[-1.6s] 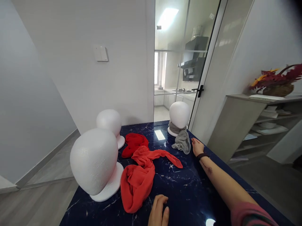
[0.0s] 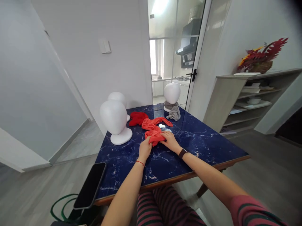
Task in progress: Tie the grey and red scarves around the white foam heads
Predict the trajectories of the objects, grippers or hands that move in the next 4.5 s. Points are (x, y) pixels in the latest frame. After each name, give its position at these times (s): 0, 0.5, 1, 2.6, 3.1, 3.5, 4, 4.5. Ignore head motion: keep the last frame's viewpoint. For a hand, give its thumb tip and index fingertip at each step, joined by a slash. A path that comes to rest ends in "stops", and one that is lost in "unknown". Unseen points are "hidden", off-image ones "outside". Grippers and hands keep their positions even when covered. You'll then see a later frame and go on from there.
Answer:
white foam head: (115, 121) (115, 121) (115, 121) (115, 120) (130, 122) (143, 124) stops
coral-red scarf: (154, 131) (155, 130) (162, 132) (160, 122) (165, 121) stops
left hand: (150, 141)/(153, 137) (139, 139)/(142, 138) (138, 139)/(138, 134) (125, 132)/(117, 131) unknown
right hand: (161, 140)/(158, 135) (169, 131)/(168, 128) unknown

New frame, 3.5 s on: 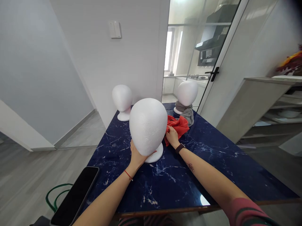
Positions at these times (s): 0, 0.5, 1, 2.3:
coral-red scarf: (178, 126) (178, 126) (177, 127) (192, 185)
left hand: (153, 152)/(137, 137) (152, 153)/(144, 137) (151, 152)/(143, 137) outside/(181, 210)
right hand: (168, 132)/(164, 128) (167, 132)/(164, 130) (167, 131)/(164, 130) outside

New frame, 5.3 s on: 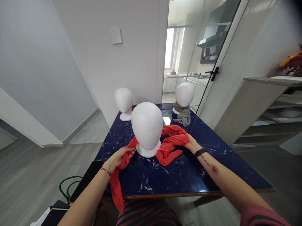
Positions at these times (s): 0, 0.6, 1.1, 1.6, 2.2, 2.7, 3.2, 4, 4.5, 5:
coral-red scarf: (169, 143) (152, 164) (138, 175) (123, 168) (140, 177) (129, 135) (141, 154) (143, 152) (141, 151) (143, 151)
left hand: (135, 150)/(136, 149) (148, 155)/(152, 151) (151, 153)/(151, 148) (149, 154)/(149, 151) (137, 146)/(148, 145) (139, 147)/(147, 146) (142, 147)/(147, 147) (147, 148)/(151, 152) (155, 152)/(153, 150) (154, 151)/(155, 152)

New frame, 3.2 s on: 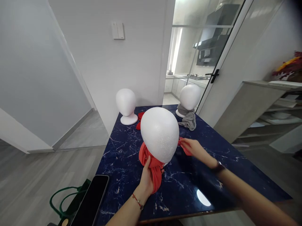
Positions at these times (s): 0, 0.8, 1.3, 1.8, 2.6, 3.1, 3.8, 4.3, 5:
coral-red scarf: (151, 164) (154, 162) (151, 160) (154, 161) (156, 163) (154, 163) (160, 187) (164, 184) (162, 176)
left hand: (152, 157)/(156, 155) (160, 159)/(163, 162) (168, 162)/(165, 160) (167, 161)/(166, 162) (159, 157)/(159, 158) (156, 167)/(154, 165) (151, 179)/(157, 176) (159, 176)/(162, 171) (153, 179)/(145, 163)
right hand: (181, 147)/(179, 148) (171, 156)/(168, 159) (171, 132)/(170, 133) unknown

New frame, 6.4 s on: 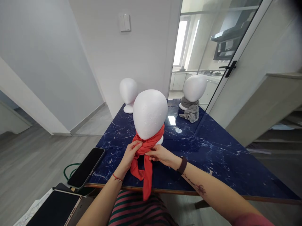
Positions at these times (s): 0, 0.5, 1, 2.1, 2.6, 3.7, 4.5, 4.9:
coral-red scarf: (146, 151) (145, 150) (144, 149) (144, 146) (142, 147) (146, 144) (147, 143) (147, 151)
left hand: (143, 144)/(144, 145) (143, 145)/(142, 152) (139, 142)/(143, 141) (133, 147)/(132, 147) (139, 154)/(141, 152) (135, 148)/(133, 144) (132, 149)/(136, 148) (146, 153)/(146, 149)
right hand: (145, 153)/(144, 153) (147, 146)/(145, 145) (147, 145)/(145, 143) (146, 144)/(143, 145) (145, 154)/(142, 145) (162, 135)/(158, 136) (182, 130)/(178, 129) (141, 168)/(140, 169)

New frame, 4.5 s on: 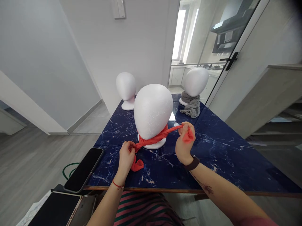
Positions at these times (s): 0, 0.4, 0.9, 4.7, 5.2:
coral-red scarf: (148, 142) (148, 150) (148, 152) hidden hidden
left hand: (132, 149)/(136, 147) (147, 153)/(147, 148) (143, 146)/(143, 149) (183, 129)/(181, 134) (182, 130)/(181, 134)
right hand: (186, 127)/(181, 126) (143, 169)/(142, 170) (153, 163)/(146, 162) unknown

